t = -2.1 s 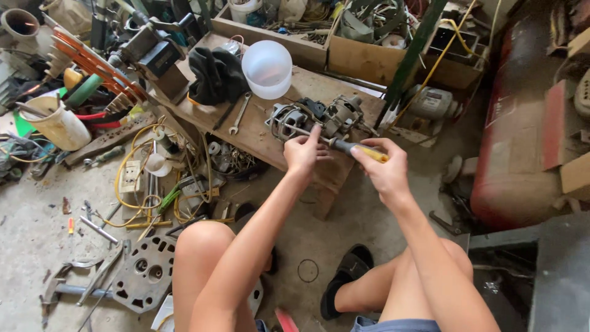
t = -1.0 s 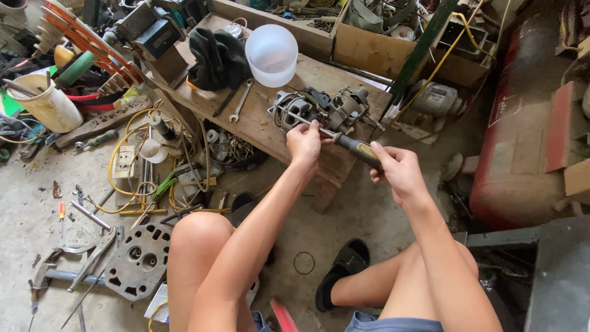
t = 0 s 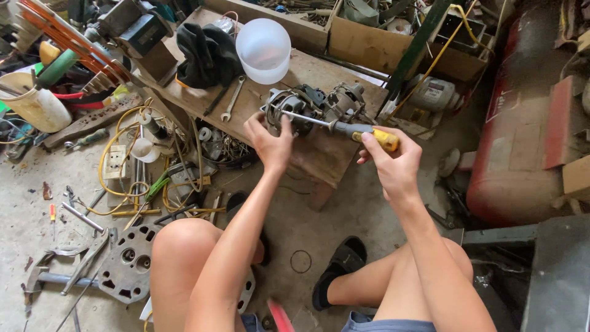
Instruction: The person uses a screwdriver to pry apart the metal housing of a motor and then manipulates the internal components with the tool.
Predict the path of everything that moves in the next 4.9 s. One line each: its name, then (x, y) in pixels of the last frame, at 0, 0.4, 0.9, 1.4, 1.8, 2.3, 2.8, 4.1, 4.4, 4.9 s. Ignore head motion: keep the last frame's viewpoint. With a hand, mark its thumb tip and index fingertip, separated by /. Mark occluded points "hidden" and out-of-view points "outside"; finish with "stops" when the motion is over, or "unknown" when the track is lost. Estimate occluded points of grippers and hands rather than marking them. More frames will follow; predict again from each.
yellow and grey screwdriver: (339, 127) (342, 126) (336, 124) (317, 135) (285, 151) (271, 156) (247, 161) (211, 161) (214, 160) (223, 170)
small electric motor with black gearbox and wired capacitor: (287, 111) (289, 114) (286, 117) (277, 119) (270, 112) (272, 114) (272, 114) (260, 125) (268, 129) (287, 132)
left hand: (285, 117)/(263, 113) (310, 141)/(257, 101) (303, 138)/(262, 106) (295, 141)/(257, 103) (278, 138)/(246, 94) (255, 123)/(253, 132) (243, 167)/(258, 181) (210, 180)/(191, 173) (212, 177)/(193, 169) (218, 189)/(198, 184)
right hand: (367, 135)/(369, 129) (370, 130)/(371, 125) (390, 118)/(370, 135) (341, 157)/(349, 137) (302, 185)/(290, 159) (287, 197)/(264, 167) (255, 203)/(245, 183) (256, 133)/(266, 115) (264, 136)/(288, 103) (296, 138)/(301, 102)

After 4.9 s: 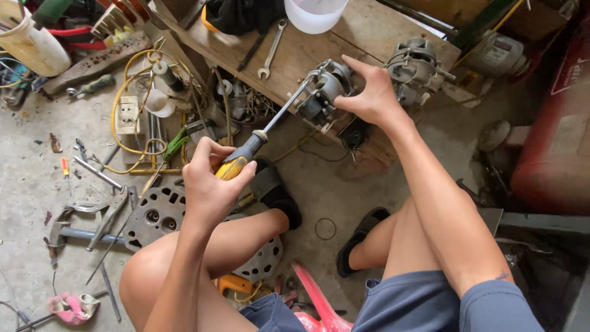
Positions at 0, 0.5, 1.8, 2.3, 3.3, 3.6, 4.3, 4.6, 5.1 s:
yellow and grey screwdriver: (257, 139) (267, 134) (266, 134) (267, 135) (262, 133) (262, 129) (250, 118) stops
left hand: (252, 162)/(229, 155) (262, 157)/(239, 150) (261, 157)/(238, 152) (262, 158)/(239, 153) (247, 141)/(241, 135) (251, 156)/(235, 143) (210, 128)/(206, 128) (217, 137)/(211, 138) (215, 139)/(207, 145)
right hand: (337, 100)/(344, 55) (338, 103)/(339, 60) (339, 102)/(337, 61) (339, 103)/(338, 61) (336, 104)/(337, 61) (335, 105)/(338, 61) (332, 102)/(339, 60) (331, 103)/(337, 58) (328, 103)/(330, 63)

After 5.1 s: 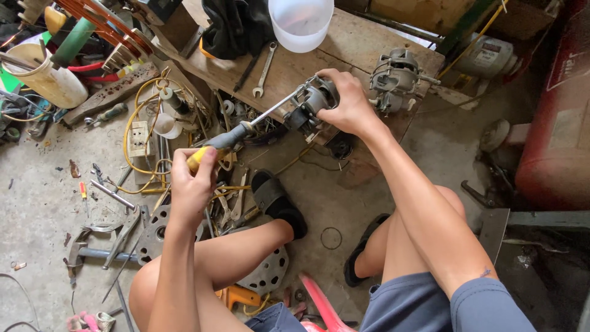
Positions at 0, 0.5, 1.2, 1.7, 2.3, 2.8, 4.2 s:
yellow and grey screwdriver: (243, 129) (240, 129) (242, 131) (240, 130) (237, 130) (238, 129) (232, 123)
left hand: (211, 150)/(206, 156) (209, 154)/(201, 152) (211, 153)/(199, 147) (208, 154)/(197, 149) (190, 141)/(199, 158) (187, 143)/(189, 155) (191, 142)/(193, 131)

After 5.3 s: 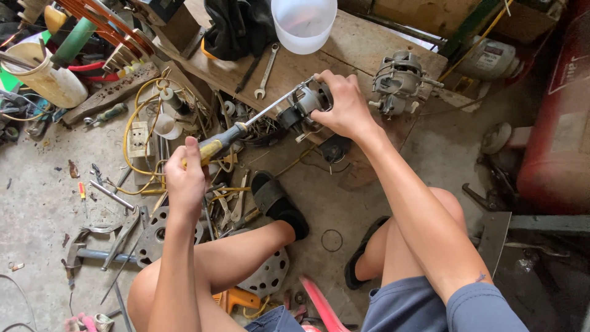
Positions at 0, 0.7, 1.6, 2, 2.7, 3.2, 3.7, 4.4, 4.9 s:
left hand: (193, 141)/(203, 157) (201, 151)/(195, 155) (193, 145)/(193, 161) (190, 146)/(191, 157) (198, 145)/(189, 143) (201, 152)/(190, 145) (191, 146)/(190, 148) (186, 144)/(194, 152) (184, 144)/(191, 157)
right hand: (314, 114)/(318, 78) (314, 115)/(317, 78) (313, 115)/(315, 78) (313, 115)/(315, 79) (313, 116)/(317, 79) (314, 117)/(311, 78) (312, 114)/(303, 79) (312, 115)/(309, 77) (312, 114)/(311, 82)

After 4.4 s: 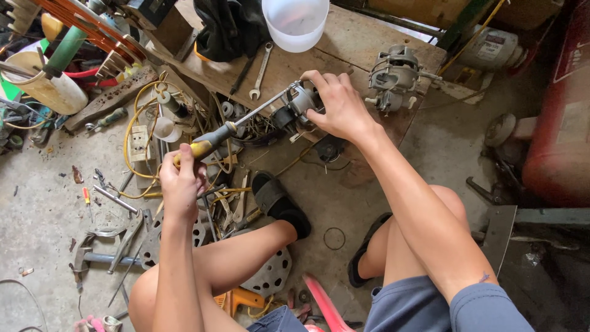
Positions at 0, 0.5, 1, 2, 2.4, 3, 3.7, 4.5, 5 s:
left hand: (184, 146)/(193, 153) (183, 146)/(191, 158) (180, 147)/(184, 154) (182, 148)/(192, 156) (176, 147)/(189, 148) (191, 153)/(185, 148) (183, 151)/(187, 152) (180, 157)/(193, 165) (181, 150)/(203, 164)

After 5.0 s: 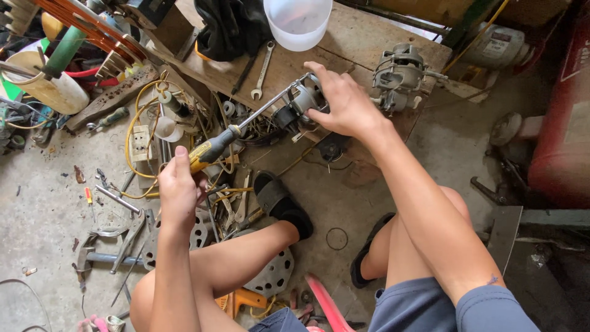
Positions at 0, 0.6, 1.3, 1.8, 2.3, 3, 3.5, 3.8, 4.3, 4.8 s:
yellow and grey screwdriver: (231, 134) (237, 124) (240, 117) (232, 117) (220, 122) (348, 79) (362, 92) stops
small electric motor with black gearbox and wired capacitor: (302, 102) (326, 95) (326, 95) (326, 95) (326, 95) (319, 99) (330, 87) (326, 88) (316, 92) (318, 92)
left hand: (181, 147)/(204, 162) (183, 143)/(203, 163) (180, 135)/(184, 135) (168, 131)/(185, 144) (161, 131)/(166, 128) (277, 91)/(274, 89) (308, 84)/(299, 81) (305, 82)/(300, 75) (297, 81)/(290, 81) (295, 81)/(292, 83)
right hand: (309, 112)/(309, 59) (218, 153)/(204, 138) (206, 137)/(196, 123) (213, 140)/(196, 115) (208, 136)/(188, 113) (320, 73)/(326, 38) (323, 82)/(337, 66) (321, 85)/(334, 77) stops

